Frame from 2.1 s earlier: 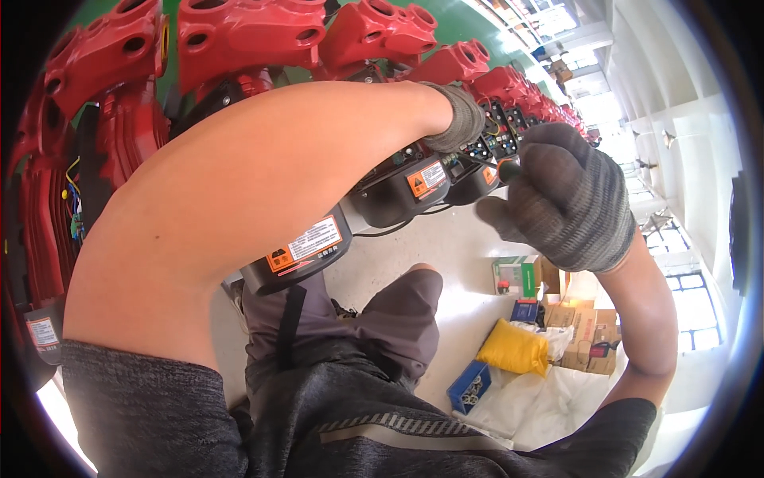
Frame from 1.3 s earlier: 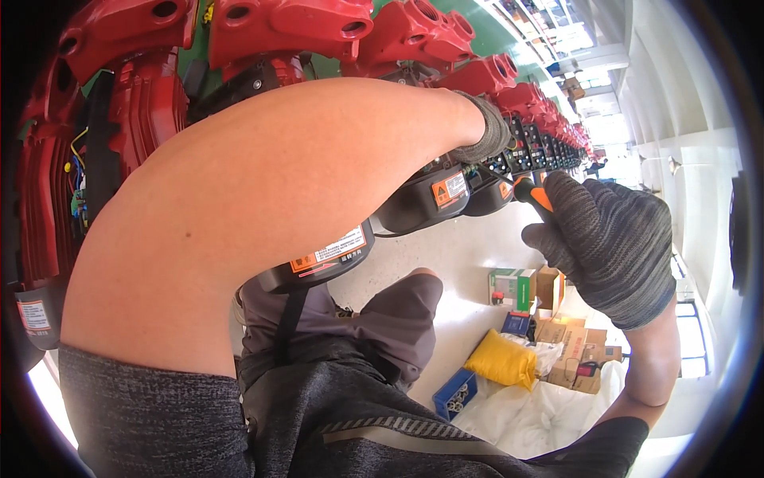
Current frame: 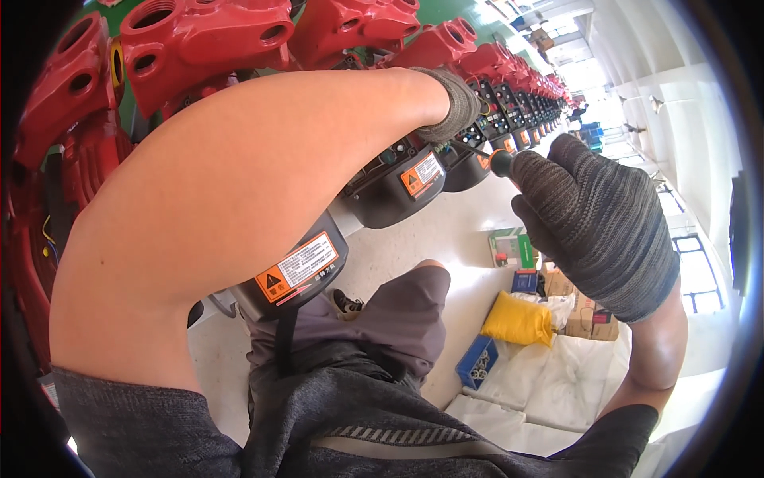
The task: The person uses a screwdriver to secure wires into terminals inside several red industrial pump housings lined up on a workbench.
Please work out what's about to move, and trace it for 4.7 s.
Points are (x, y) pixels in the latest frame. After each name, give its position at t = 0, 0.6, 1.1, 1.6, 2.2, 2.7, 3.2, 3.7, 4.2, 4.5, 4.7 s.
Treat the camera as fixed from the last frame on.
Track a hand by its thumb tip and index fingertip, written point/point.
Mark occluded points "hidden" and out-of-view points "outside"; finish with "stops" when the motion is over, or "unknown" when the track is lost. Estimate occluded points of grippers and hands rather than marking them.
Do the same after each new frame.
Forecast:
green and orange screwdriver: (500, 163) (500, 164) (552, 223) (582, 265) (464, 301) (452, 302) (437, 291) (443, 292) (432, 301) (425, 227) (406, 209)
red pump with black fan cover: (457, 143) (453, 144) (439, 55) (419, 107) (420, 101) (439, 112) (418, 101) (442, 111) (434, 106) stops
left hand: (436, 126)/(438, 118) (439, 131)/(444, 117) (433, 124)/(437, 116) (415, 119)/(416, 117) (413, 122)/(416, 119) (445, 108)/(461, 91) (436, 111)/(428, 91) (442, 132)/(439, 119) (456, 196)/(479, 167) (423, 322)/(434, 275) (311, 214)/(309, 132)
right hand: (532, 202)/(522, 164) (529, 193)/(529, 155) (514, 167)/(548, 126) (583, 277)/(601, 267) (483, 308)/(480, 307) (472, 308)/(466, 304) (451, 318)/(443, 301) (451, 319)/(435, 295) (421, 320)/(415, 304) (401, 236)/(410, 204) (378, 221)/(412, 162)

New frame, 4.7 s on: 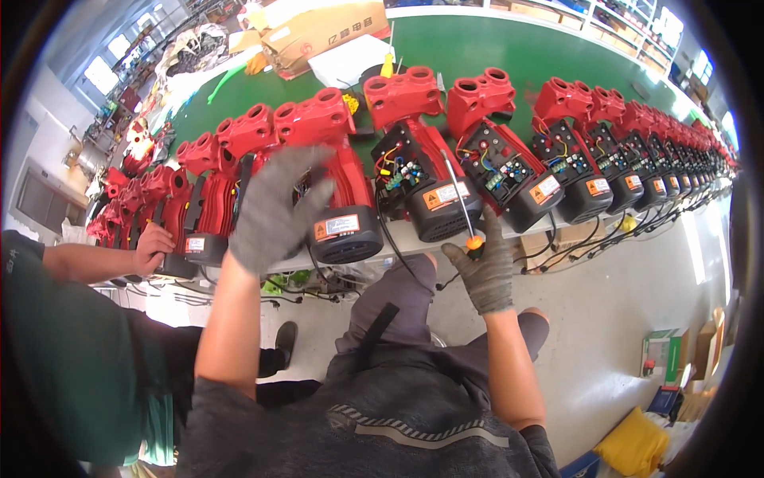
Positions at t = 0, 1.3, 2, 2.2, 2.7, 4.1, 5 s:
green and orange screwdriver: (474, 241) (419, 191) (423, 175) (415, 156) (472, 205) (559, 295) (526, 207)
red pump with black fan cover: (501, 153) (501, 153) (501, 153) (501, 153) (501, 153) (482, 156) (488, 157)
red pump with black fan cover: (418, 155) (408, 120) (401, 109) (397, 98) stops
left hand: (335, 193)/(332, 158) (337, 116)/(333, 74) (399, 78)/(394, 49) (402, 69)/(397, 42) (441, 52)/(438, 23) (500, 181)/(497, 159) (494, 192)/(500, 182)
right hand: (445, 246)/(483, 202) (404, 205)/(458, 152) (417, 181)/(457, 138) (407, 168)/(451, 130) (452, 197)/(479, 169) (548, 300)/(557, 282) (503, 191)/(499, 212)

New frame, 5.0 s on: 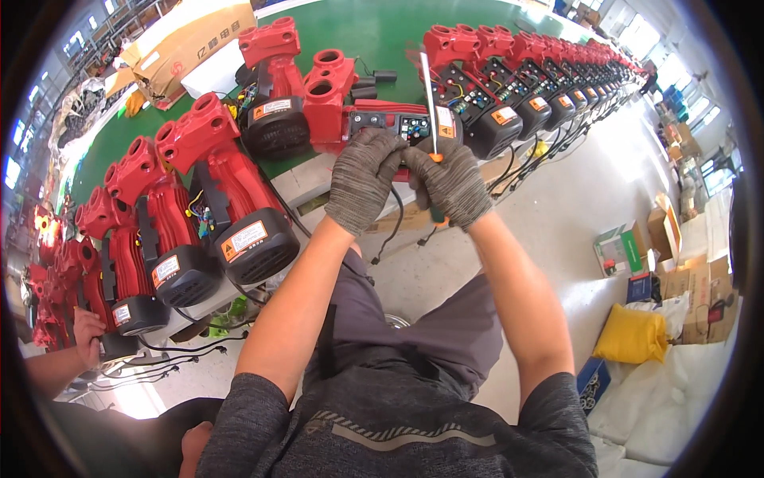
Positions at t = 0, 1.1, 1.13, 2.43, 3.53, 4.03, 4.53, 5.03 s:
green and orange screwdriver: (436, 155) (416, 149) (409, 154) (423, 186) (432, 182) (432, 336) (514, 264) (512, 196)
left hand: (398, 151)/(401, 139) (394, 155)/(399, 142) (394, 155)/(399, 142) (391, 165)/(396, 151) (387, 163)/(389, 154) (388, 163)/(390, 153) (386, 159)/(389, 151) (394, 160)/(393, 151)
right hand: (408, 147)/(410, 170) (424, 159)/(421, 141) (425, 160)/(419, 141) (407, 164)/(400, 181) (422, 168)/(413, 181) (438, 330)/(431, 307) (515, 295)/(534, 277) (545, 223)/(607, 203)

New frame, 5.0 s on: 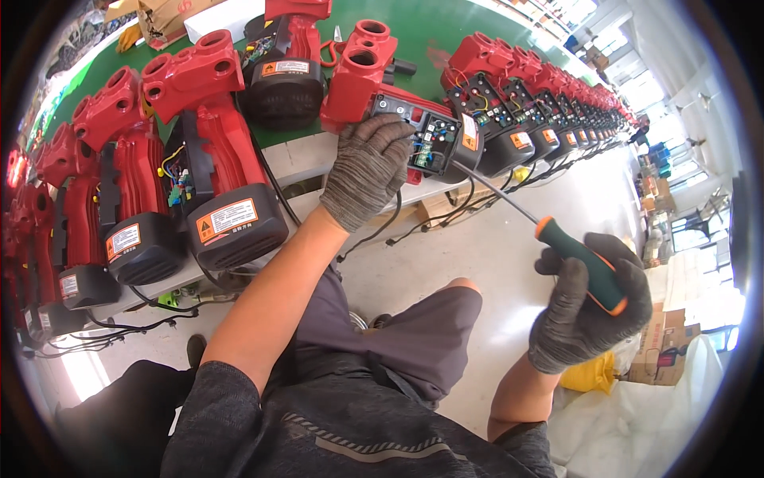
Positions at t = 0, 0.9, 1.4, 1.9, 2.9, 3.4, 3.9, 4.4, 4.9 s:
green and orange screwdriver: (549, 231) (481, 207) (471, 203) (503, 213) hidden hidden hidden (482, 198) (448, 147)
red pump with black fan cover: (400, 116) (401, 114) (404, 114) (423, 120) (386, 103) (387, 107) (421, 122) (400, 110) (400, 113)
left hand: (406, 157)/(408, 148) (408, 169)/(415, 144) (414, 171)/(418, 150) (423, 165)/(428, 150) (397, 148)/(405, 139) (398, 147)/(405, 141) (426, 159)/(435, 149) (406, 151)/(414, 138) (404, 151)/(413, 140)
right hand: (575, 263)/(635, 258) (465, 268)/(512, 229) (508, 266)/(506, 223) (506, 212)/(511, 173) (460, 169)/(464, 139) (461, 179)/(473, 155) (488, 217)/(510, 198) (506, 237)/(520, 209) (455, 160)/(453, 136)

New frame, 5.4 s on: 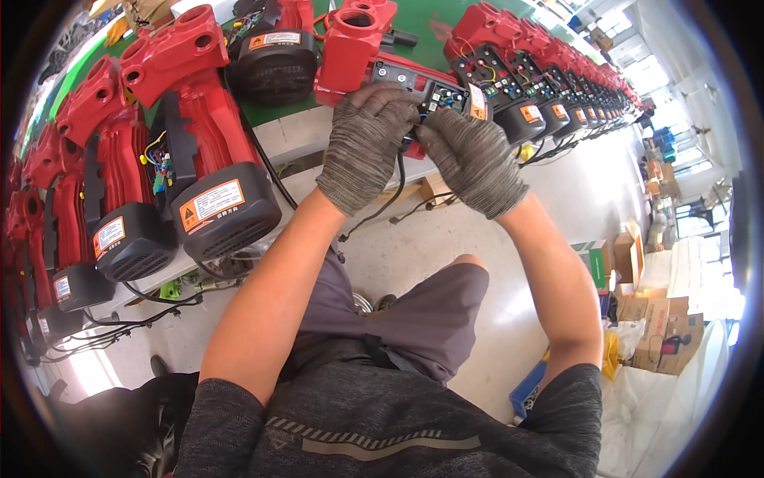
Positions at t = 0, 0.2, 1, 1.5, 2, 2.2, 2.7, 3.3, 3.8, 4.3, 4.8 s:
green and orange screwdriver: (463, 193) (464, 221) (518, 285) (520, 294) (541, 285) (543, 285) (542, 284) (550, 269) (526, 191) (507, 184) (481, 184)
right hand: (432, 138)/(424, 129) (442, 128)/(430, 159) (538, 242)/(544, 229) (540, 258)/(548, 245) (569, 258)/(581, 241) (594, 270)/(603, 251) (589, 276)/(599, 260) (570, 281)/(613, 262) (536, 219)/(600, 212) (507, 218)/(559, 211) (508, 240)/(521, 203)

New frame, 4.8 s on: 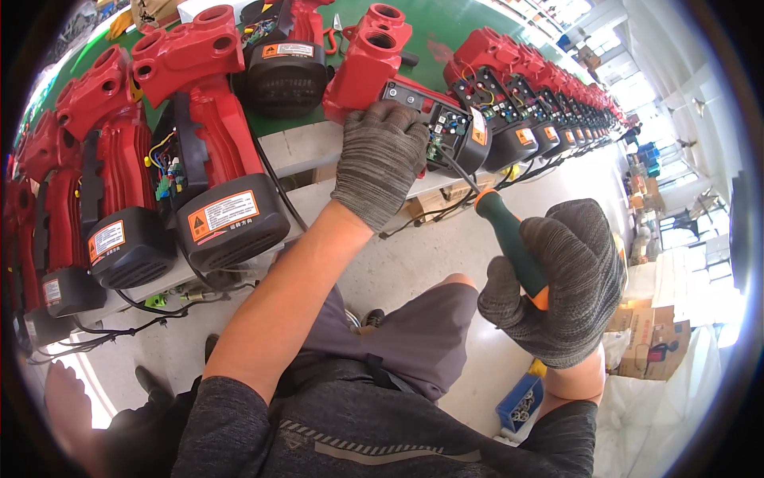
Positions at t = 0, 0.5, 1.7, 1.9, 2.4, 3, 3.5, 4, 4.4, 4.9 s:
right hand: (512, 257)/(529, 224) (503, 265)/(525, 227) (492, 276)/(518, 243) (500, 274)/(521, 239) (511, 265)/(533, 234) (515, 261)/(534, 235) (513, 261)/(531, 231) (499, 256)/(528, 227) (515, 283)/(509, 244) (535, 280)/(523, 232)

